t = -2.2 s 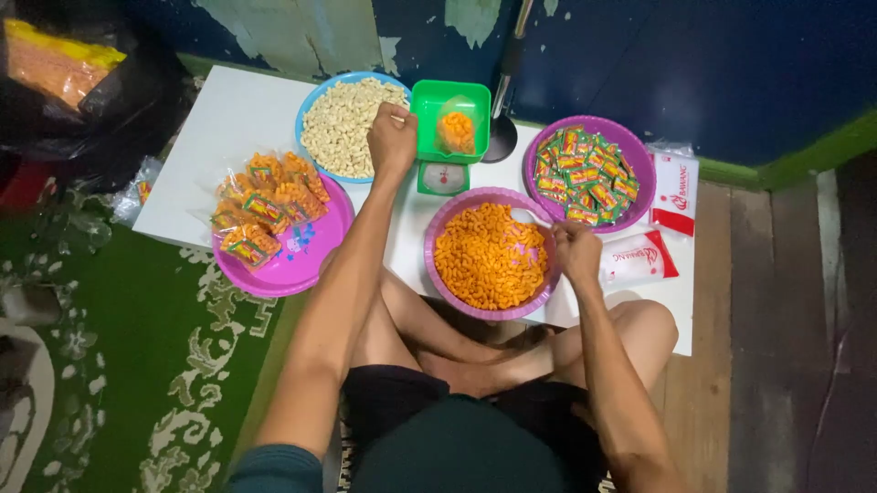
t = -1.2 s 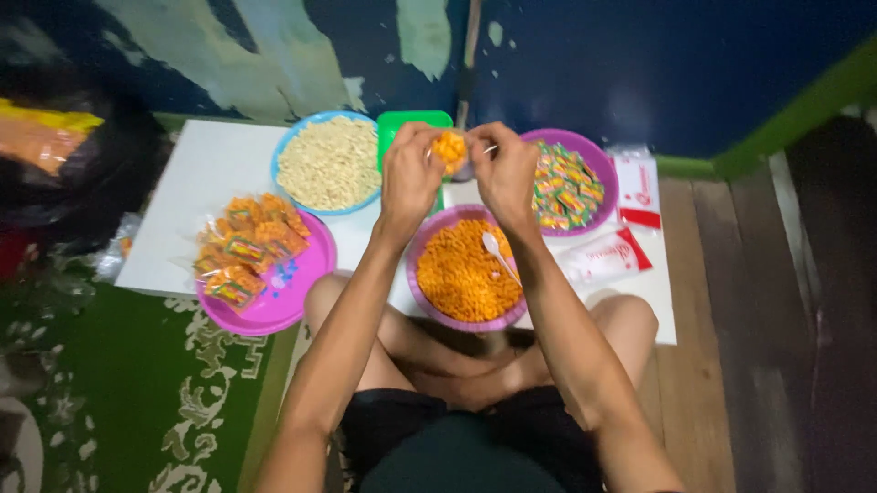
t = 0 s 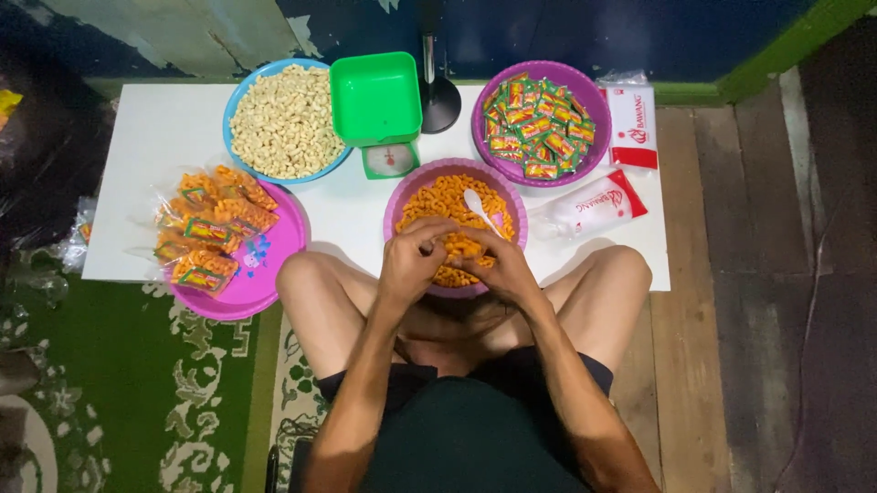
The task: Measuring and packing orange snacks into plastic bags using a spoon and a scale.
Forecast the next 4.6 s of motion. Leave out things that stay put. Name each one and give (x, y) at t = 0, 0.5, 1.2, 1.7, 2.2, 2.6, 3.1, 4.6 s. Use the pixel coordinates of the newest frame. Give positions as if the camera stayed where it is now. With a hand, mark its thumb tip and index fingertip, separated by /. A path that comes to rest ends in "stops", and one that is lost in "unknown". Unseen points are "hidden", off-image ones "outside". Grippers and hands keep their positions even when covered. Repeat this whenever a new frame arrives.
small clear bag of orange snacks: (460, 252) (436, 253) (426, 247) (450, 273) (439, 268) (439, 260) (443, 260) (446, 248)
small green and orange sachet: hidden (540, 167) (519, 167) (472, 256) (447, 269) (447, 264) (448, 264) (473, 239)
left hand: (440, 245)/(457, 228) (430, 262)/(433, 234) (422, 269)/(421, 234) (434, 282)/(448, 242) (430, 268)/(445, 228) (433, 262)/(448, 224) (427, 258)/(443, 221) (461, 276)/(440, 226)
right hand: (453, 267)/(456, 230) (538, 177)/(547, 158) (535, 173)/(539, 164) (495, 250)/(486, 234) (462, 272)/(447, 258) (464, 265)/(452, 253) (466, 270)/(448, 246) (491, 226)/(489, 236)

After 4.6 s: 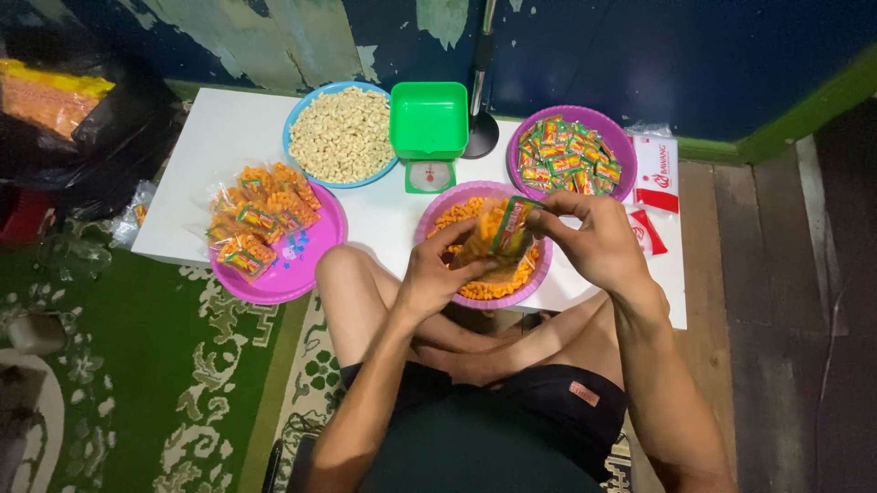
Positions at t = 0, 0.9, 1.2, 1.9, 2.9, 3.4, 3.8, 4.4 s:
small green and orange sachet: (514, 227) (509, 236) (498, 236) (498, 234) (501, 256) (497, 258) (503, 253) (500, 265)
right hand: (532, 217)/(529, 226) (521, 246)/(521, 240) (514, 245)/(513, 231) (513, 235)/(507, 208) (511, 248)/(519, 258) (503, 251)/(514, 257) (494, 266)/(509, 252) (498, 257)/(514, 257)

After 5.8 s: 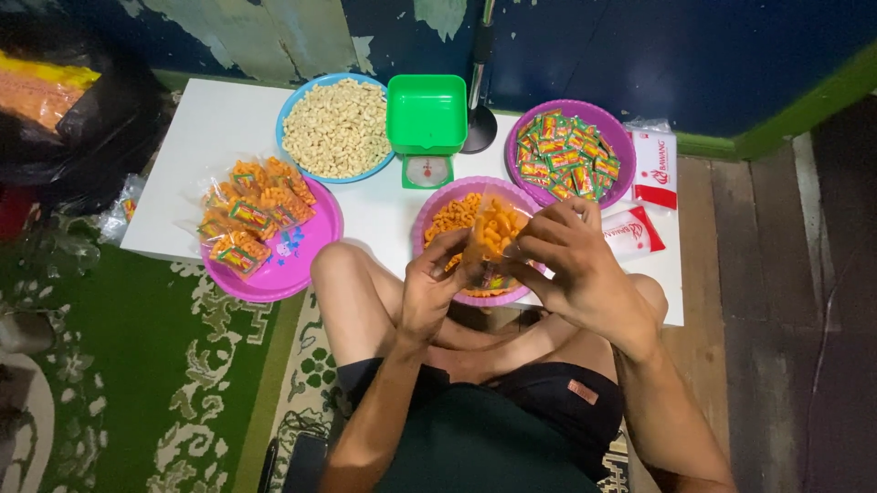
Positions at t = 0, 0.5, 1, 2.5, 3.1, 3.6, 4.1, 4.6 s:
small clear bag of orange snacks: (496, 236) (493, 235) (495, 234) (500, 254) (491, 250) (493, 262) stops
left hand: (485, 270)/(475, 235) (484, 271)/(471, 232) (480, 271)/(469, 237) (505, 285)/(486, 241) (472, 240)/(472, 238) (469, 251)/(474, 246) (468, 248)/(470, 248) (472, 255)/(473, 249)
right hand: (496, 263)/(515, 268) (497, 259)/(506, 263) (497, 263)/(507, 268) (527, 236)/(529, 229) (520, 242)/(523, 233) (513, 253)/(513, 246) (518, 247)/(519, 244) (521, 250)/(524, 247)

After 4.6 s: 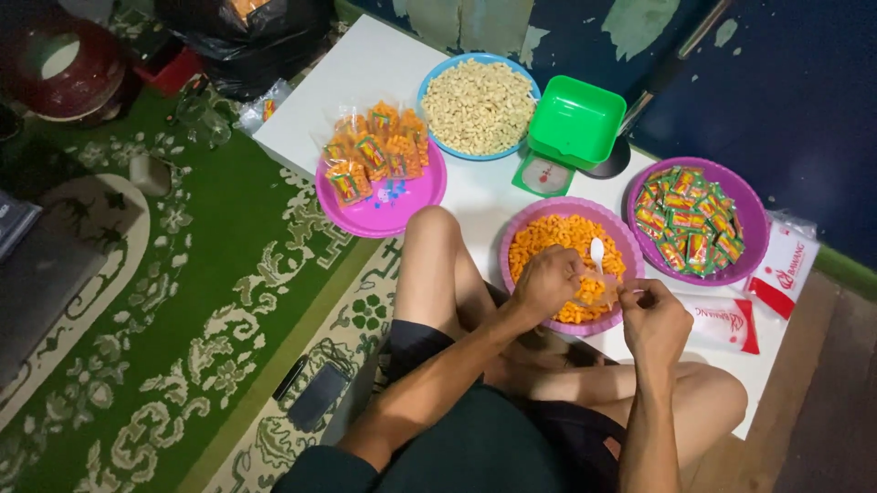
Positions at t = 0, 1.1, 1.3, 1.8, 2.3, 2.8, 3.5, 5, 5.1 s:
small clear bag of orange snacks: (592, 289) (600, 291) (598, 289) (576, 267) (454, 183) (364, 189) (353, 196) (356, 199) (360, 198)
left hand: (575, 278)/(579, 272) (584, 280)/(600, 271) (580, 281)/(597, 273) (564, 259)/(587, 248) (433, 186)/(444, 169) (348, 191)/(354, 181) (331, 191)/(341, 188) (349, 218)/(338, 203) (360, 218)/(346, 202)
right hand: (626, 293)/(629, 291) (635, 299)/(631, 291) (630, 300)/(629, 292) (598, 283)/(597, 271) (482, 182)/(478, 171) (376, 169)/(374, 167) (358, 177)/(356, 177) (382, 202)/(378, 185) (376, 206)/(375, 188)

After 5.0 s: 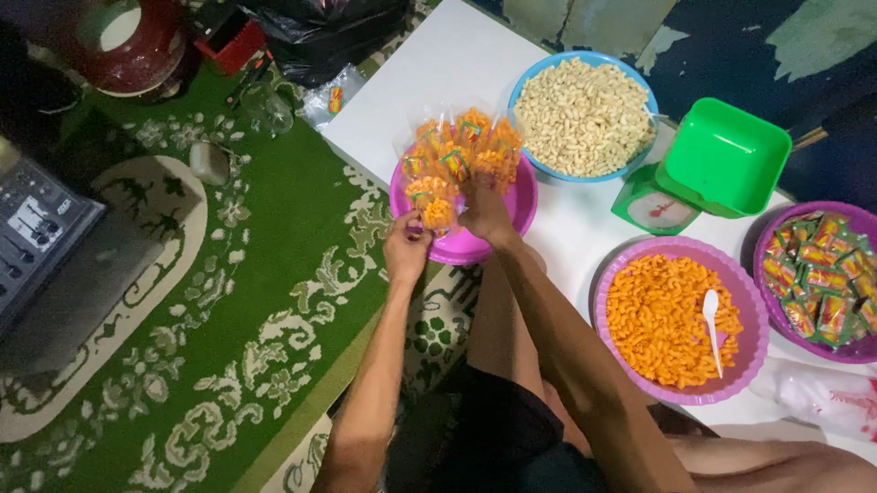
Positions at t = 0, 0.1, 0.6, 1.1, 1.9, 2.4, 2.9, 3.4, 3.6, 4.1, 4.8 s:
red and white pack of plastic bags: (829, 398) (829, 398) (829, 398) (829, 398) (829, 398) (829, 398) (829, 398) (829, 398) (842, 395) (867, 400) outside
left hand: (428, 234)/(418, 216) (439, 233)/(425, 214) (439, 233)/(426, 213) (447, 242)/(425, 208) (452, 249)/(414, 216) (586, 305)/(601, 285) (727, 370)/(734, 359) (745, 372)/(781, 371) (780, 380)/(806, 381) (823, 398)/(856, 399) (840, 422)/(870, 420)
right hand: (466, 219)/(463, 199) (459, 223)/(459, 202) (455, 214)/(459, 207) (495, 191)/(496, 167) (546, 210)/(542, 187) (655, 309)/(655, 288) (751, 392)/(768, 387) (774, 401)/(801, 390) (768, 395)/(807, 389) (802, 385)/(793, 396) (805, 402)/(795, 405)

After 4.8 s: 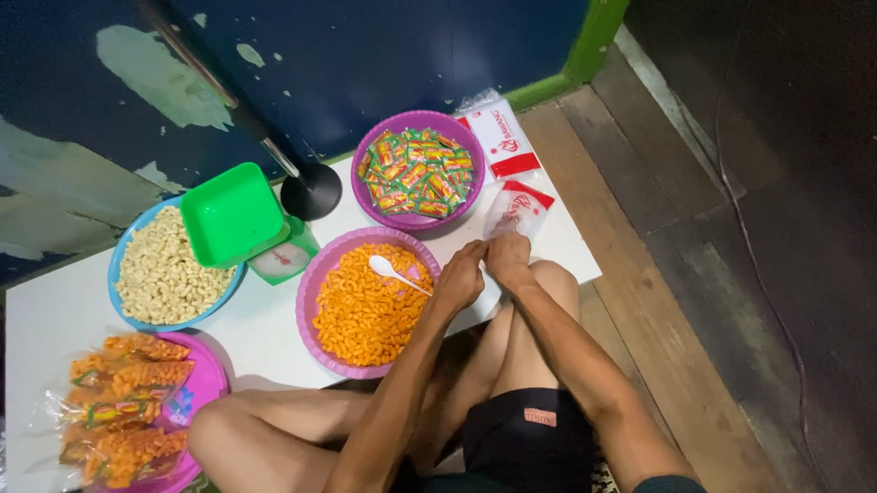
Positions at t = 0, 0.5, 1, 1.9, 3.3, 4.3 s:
red and white pack of plastic bags: (517, 214) (517, 211) (517, 209) (505, 222) (473, 237) (473, 237)
empty clear plastic bag: hidden hidden hidden (470, 272) (328, 336) (344, 305)
left hand: (477, 267)/(490, 243) (476, 266)/(490, 240) (477, 268)/(489, 242) (457, 260)/(461, 239) (298, 325)/(295, 323) (304, 307)/(305, 301)
right hand: (494, 248)/(497, 253) (493, 239)/(493, 241) (496, 242)/(491, 251) (482, 277)/(477, 249) (365, 334)/(359, 317) (395, 296)/(377, 283)

